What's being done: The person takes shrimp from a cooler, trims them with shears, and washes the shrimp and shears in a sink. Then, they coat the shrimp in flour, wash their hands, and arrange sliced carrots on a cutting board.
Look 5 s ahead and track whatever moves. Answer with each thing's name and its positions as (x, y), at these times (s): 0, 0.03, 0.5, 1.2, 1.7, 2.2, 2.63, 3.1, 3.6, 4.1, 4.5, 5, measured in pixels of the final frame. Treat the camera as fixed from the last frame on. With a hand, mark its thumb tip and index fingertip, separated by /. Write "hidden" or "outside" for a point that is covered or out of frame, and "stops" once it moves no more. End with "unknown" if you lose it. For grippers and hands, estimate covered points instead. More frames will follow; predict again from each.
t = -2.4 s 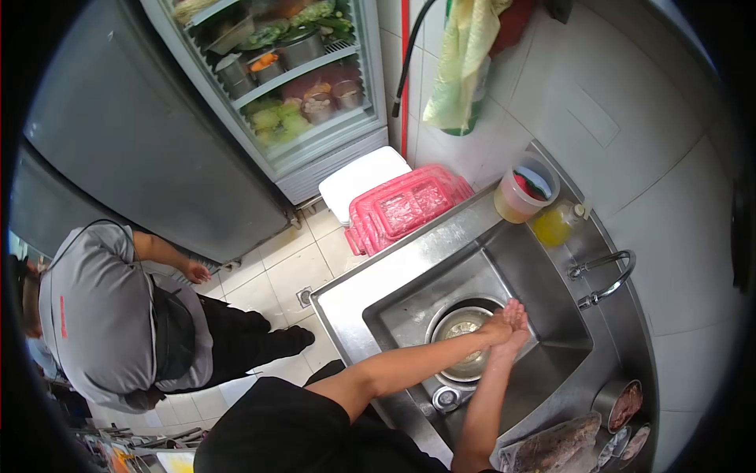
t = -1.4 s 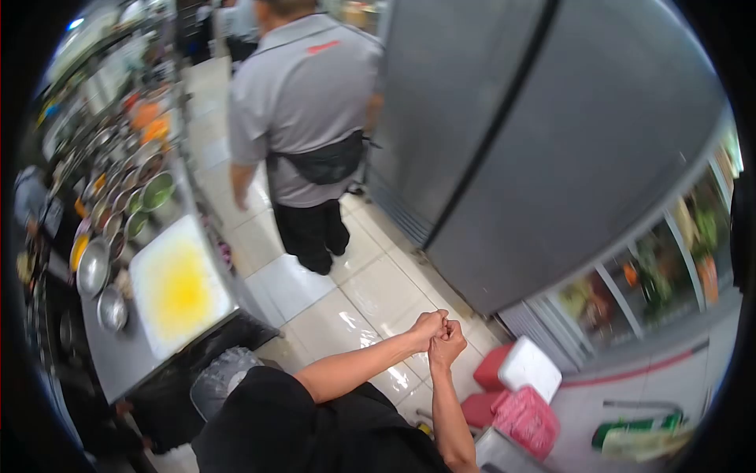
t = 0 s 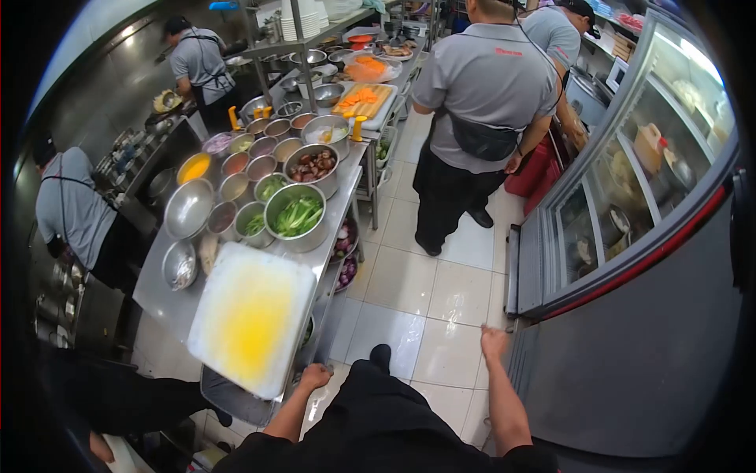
left hand: (332, 369)/(325, 369) (336, 362)/(329, 361) (389, 251)/(382, 253) (390, 238)/(389, 248) (414, 160)/(408, 167) (417, 130)/(412, 139) (417, 86)/(414, 94) (399, 63)/(395, 68) (398, 71)/(395, 76) (296, 84)/(296, 88) (276, 103)/(277, 107) (275, 103)/(274, 107)
right hand: (484, 324)/(487, 334) (483, 326)/(486, 336) (457, 409)/(455, 417) (480, 178)/(482, 184) (454, 177)/(463, 190) (452, 149)/(458, 160) (444, 132)/(445, 135) (437, 105)/(439, 105) (402, 64)/(402, 65) (383, 57)/(384, 56) (365, 65)/(362, 62) (336, 84)/(336, 87)

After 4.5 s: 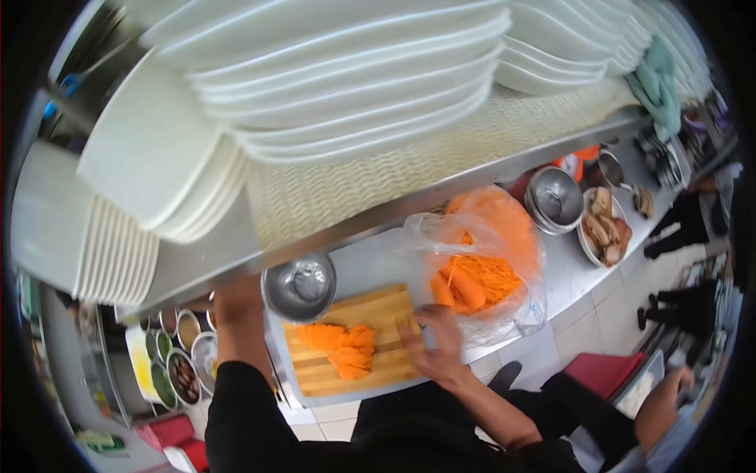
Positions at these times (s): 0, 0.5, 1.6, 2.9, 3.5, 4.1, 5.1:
stainless steel mixing bowl: (299, 285) (305, 281) (572, 234) (635, 231) (674, 240) (665, 226) (494, 142)
small brown wiping cloth: (643, 201) (643, 201) (643, 201) (653, 205) (668, 242) (690, 260) (636, 216)
left hand: (235, 225)/(244, 222) (237, 219)/(244, 217) (563, 261)/(564, 262) (635, 218)/(636, 216) (677, 230)/(677, 233) (666, 218)/(665, 221) (513, 205)/(512, 203)
right hand: (411, 327)/(418, 311) (344, 278)/(350, 275) (629, 235)/(626, 221) (655, 208)/(656, 199) (672, 248)/(671, 236) (695, 262)/(694, 253) (625, 266)/(625, 265)

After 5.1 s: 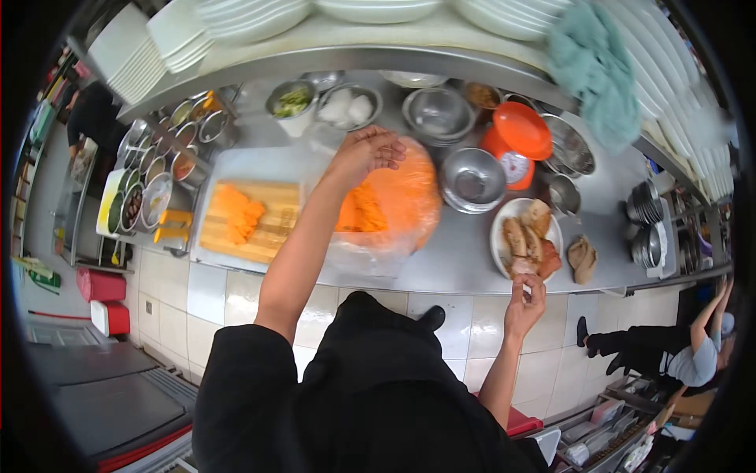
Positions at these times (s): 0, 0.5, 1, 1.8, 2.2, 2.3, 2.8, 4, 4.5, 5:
left hand: (386, 132)/(389, 133) (199, 219)/(207, 219) (264, 290)/(268, 292) (236, 234)/(238, 235) (212, 222)/(214, 223) (210, 219)/(212, 220) (211, 226)/(212, 229) (297, 264)/(294, 262) stops
right hand: (521, 274)/(523, 275) (425, 243)/(429, 243) (385, 246)/(389, 246) (313, 237)/(318, 236) (258, 223)/(261, 221) (260, 225)/(263, 223) (253, 223)/(257, 220) (397, 281)/(402, 281) (402, 286)/(406, 285) (403, 286)/(406, 283)

